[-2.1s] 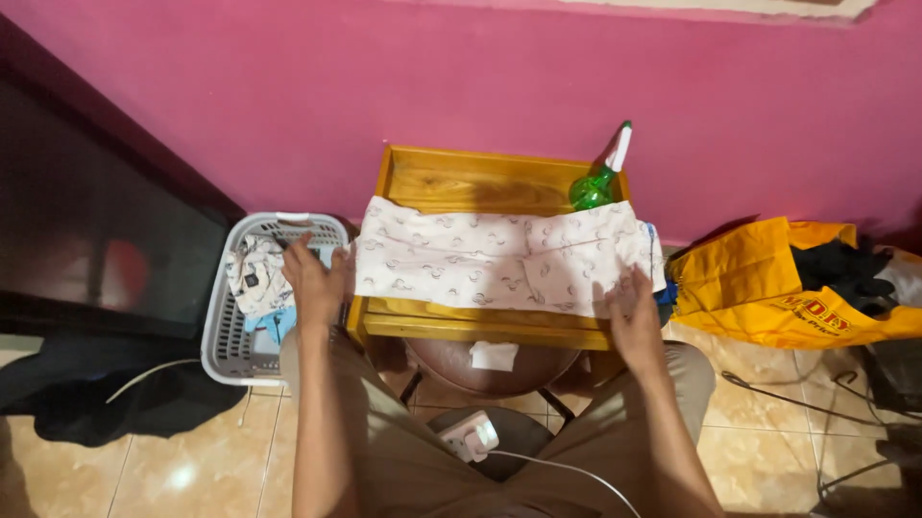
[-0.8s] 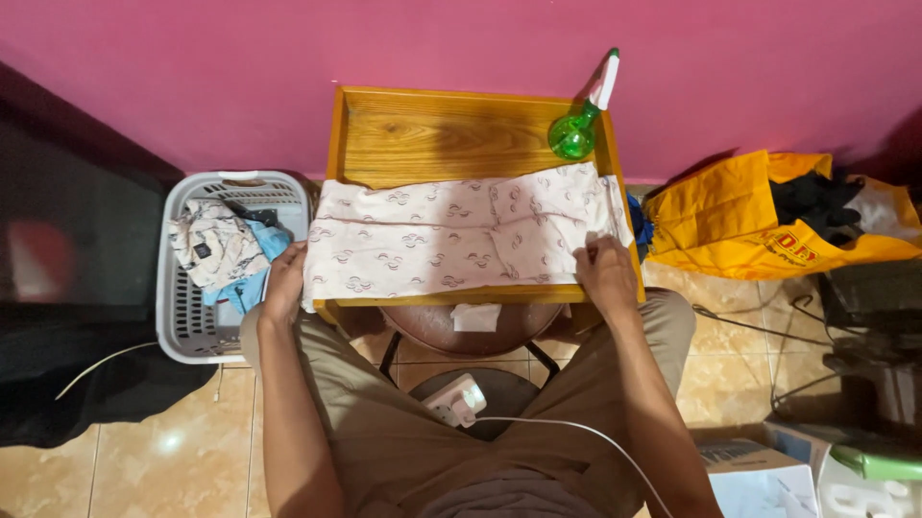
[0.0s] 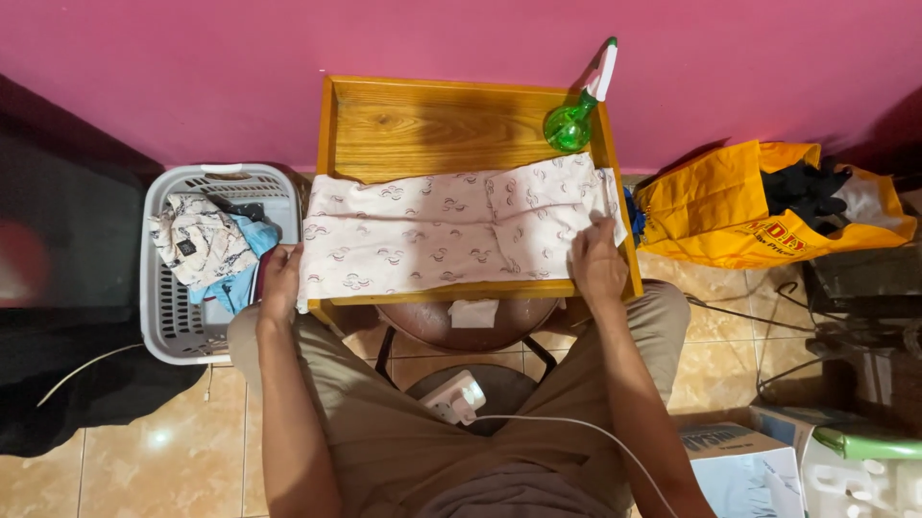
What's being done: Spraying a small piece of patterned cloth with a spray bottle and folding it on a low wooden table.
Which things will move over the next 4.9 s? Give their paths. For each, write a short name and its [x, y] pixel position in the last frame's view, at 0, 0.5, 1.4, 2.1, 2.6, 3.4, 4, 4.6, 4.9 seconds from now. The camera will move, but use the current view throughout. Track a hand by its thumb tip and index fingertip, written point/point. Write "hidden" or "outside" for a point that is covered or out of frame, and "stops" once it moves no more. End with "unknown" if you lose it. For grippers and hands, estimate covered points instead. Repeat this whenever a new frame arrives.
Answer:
pale pink patterned cloth: [458, 235] [459, 232] [456, 228] [452, 234] [450, 228] [445, 221] [433, 223] [414, 223] [444, 214]
green spray bottle with white nozzle: [578, 111] [578, 111] [578, 111] [578, 111] [618, 123] [427, 307] [388, 280] [394, 294] [393, 272]
left hand: [306, 242]/[312, 253] [306, 246]/[310, 252] [301, 233]/[308, 245] [310, 251]/[303, 247] [295, 251]/[287, 241] [261, 250]/[258, 237] [238, 257]/[237, 233] [252, 281]/[218, 236] [246, 270]/[218, 245]
right hand: [574, 234]/[584, 225] [531, 236]/[536, 210] [535, 203]/[540, 197] [589, 103]/[633, 84] [634, 103]/[671, 98] [388, 286]/[376, 260] [318, 257]/[339, 249] [291, 282]/[308, 278] [299, 240]/[335, 224]

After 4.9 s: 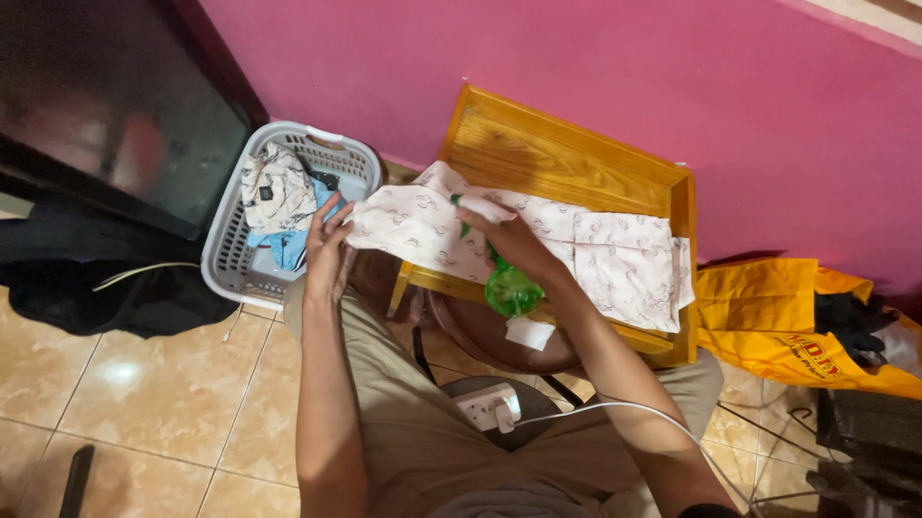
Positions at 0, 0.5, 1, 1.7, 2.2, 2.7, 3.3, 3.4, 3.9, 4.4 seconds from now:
pale pink patterned cloth: [539, 230] [546, 243] [543, 243] [528, 248] [545, 246] [536, 247] [548, 245] [552, 248] [552, 252] [581, 261]
green spray bottle with white nozzle: [501, 262] [515, 289] [548, 299] [800, 315] [549, 307] [496, 280] [524, 272] [530, 278] [646, 390] [679, 418]
left hand: [352, 223]/[334, 194] [402, 224]/[404, 229] [394, 226]/[392, 223] [392, 227]/[387, 217] [389, 223]/[380, 213] [379, 220]/[371, 208] [396, 222]/[393, 215] [387, 219]/[382, 209] [435, 201]/[420, 181] [545, 271]/[540, 251]
right hand: [448, 205]/[461, 205] [468, 245]/[468, 238] [529, 245]/[522, 216] [890, 278]/[864, 255] [540, 239]/[530, 215] [468, 214]/[471, 225] [482, 217]/[495, 256] [485, 218]/[501, 247] [633, 329]/[609, 342] [682, 374]/[642, 368]

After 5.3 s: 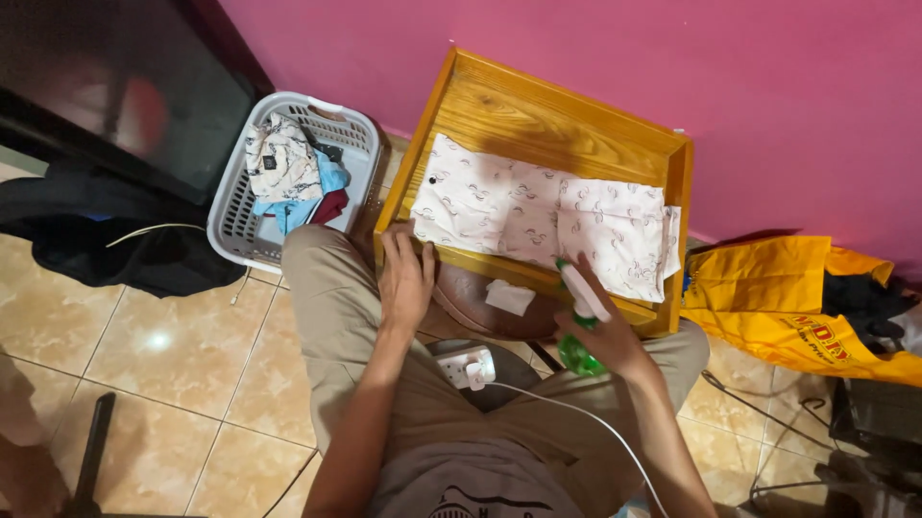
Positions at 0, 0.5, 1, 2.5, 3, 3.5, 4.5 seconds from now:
green spray bottle with white nozzle: [582, 325] [517, 290] [522, 289] [539, 300] [486, 291] [477, 297] [477, 297]
left hand: [430, 245]/[415, 233] [418, 240]/[420, 236] [424, 248]/[427, 239] [452, 247]/[447, 225] [447, 158]/[444, 157] [445, 170]/[452, 152] [434, 140]/[433, 133]
right hand: [547, 319]/[566, 255] [488, 284]/[484, 259] [491, 280]/[493, 279] [512, 284]/[528, 246] [455, 276]/[479, 228] [453, 284]/[480, 229] [455, 274]/[474, 234]

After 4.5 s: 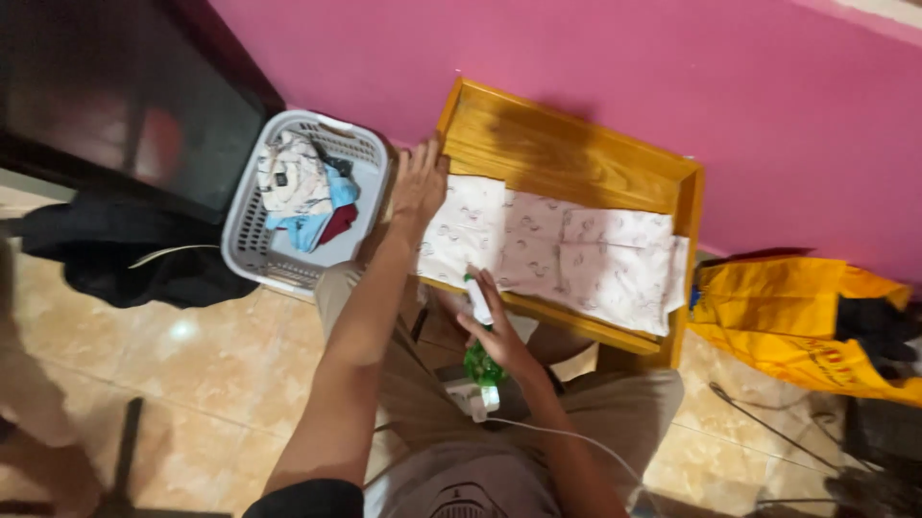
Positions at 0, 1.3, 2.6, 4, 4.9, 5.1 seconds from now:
pale pink patterned cloth: [547, 249] [555, 262] [555, 255] [596, 283] [591, 273] [566, 273]
green spray bottle with white nozzle: [483, 334] [502, 367] [511, 366] [589, 398] [579, 402] [580, 402]
left hand: [442, 170]/[442, 161] [427, 298]/[423, 277] [427, 270]/[422, 276] [538, 334]/[538, 313] [519, 308]/[531, 286] [485, 304]/[498, 284]
right hand: [460, 312]/[480, 270] [484, 337]/[498, 306] [498, 335]/[509, 313] [587, 352]/[574, 347] [579, 351]/[577, 339] [578, 347]/[547, 380]

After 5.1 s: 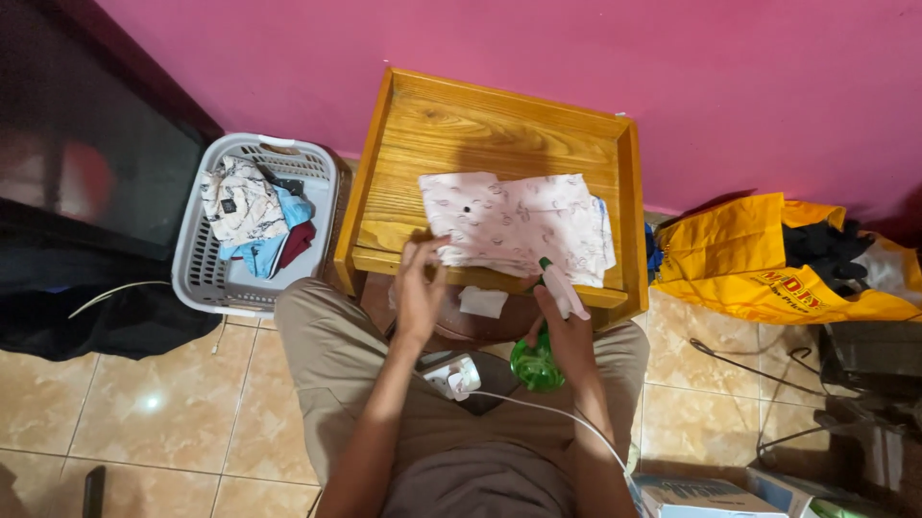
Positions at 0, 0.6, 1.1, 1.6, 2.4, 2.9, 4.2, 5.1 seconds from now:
pale pink patterned cloth: [516, 224] [468, 235] [473, 235] [472, 235] [473, 238] [472, 232] [465, 239] [463, 240]
green spray bottle with white nozzle: [546, 335] [526, 347] [527, 345] [518, 335] [568, 326] [564, 329] [509, 344] [495, 327]
left hand: [443, 270]/[451, 247] [450, 292]/[453, 264] [461, 285]/[473, 270] [463, 273]/[466, 264] [507, 226]/[505, 207] [504, 246]/[497, 237] [400, 283]/[385, 288] [372, 281]/[387, 296]
right hand: [534, 280]/[511, 324] [508, 305]/[524, 281] [501, 301]/[510, 277] [514, 298]/[507, 322] [569, 294]/[562, 321] [555, 299]/[546, 329] [486, 299]/[497, 279] [471, 284]/[483, 239]

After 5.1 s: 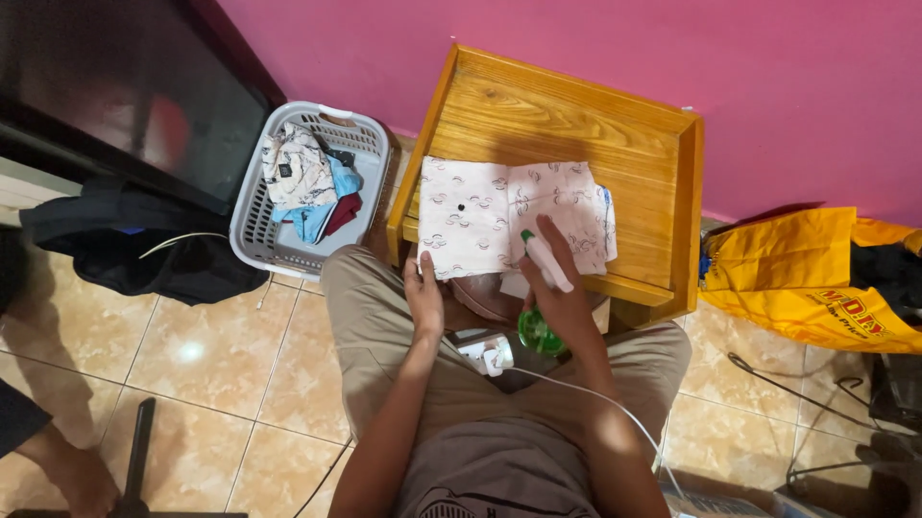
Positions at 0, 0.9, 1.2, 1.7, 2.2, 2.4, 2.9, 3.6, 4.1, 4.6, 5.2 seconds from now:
pale pink patterned cloth: [514, 219] [512, 211] [510, 219] [511, 219] [515, 216] [520, 219] [544, 206] [563, 209] [568, 210] [549, 211] [542, 218]
green spray bottle with white nozzle: [543, 302] [530, 249] [528, 226] [562, 234] [603, 270] [626, 302] [642, 331] [644, 338] [656, 342] [643, 320] [612, 272]
left hand: [422, 250]/[434, 266] [409, 258]/[410, 259] [405, 260]/[408, 259] [408, 257]/[407, 261] [421, 252]/[432, 264] [438, 245]/[437, 261] [507, 199]/[499, 200] [547, 264]/[567, 239] [585, 260]/[584, 228] [592, 253]/[591, 207] [525, 270]/[509, 224]
right hand: [524, 257]/[540, 215] [462, 232]/[483, 241] [474, 193]/[485, 188] [510, 200]/[520, 176] [549, 242]/[548, 247] [570, 262]/[568, 265] [613, 282]/[609, 270] [637, 292]/[627, 279] [638, 280]/[631, 271] [610, 268]/[588, 274] [576, 225]/[593, 175]

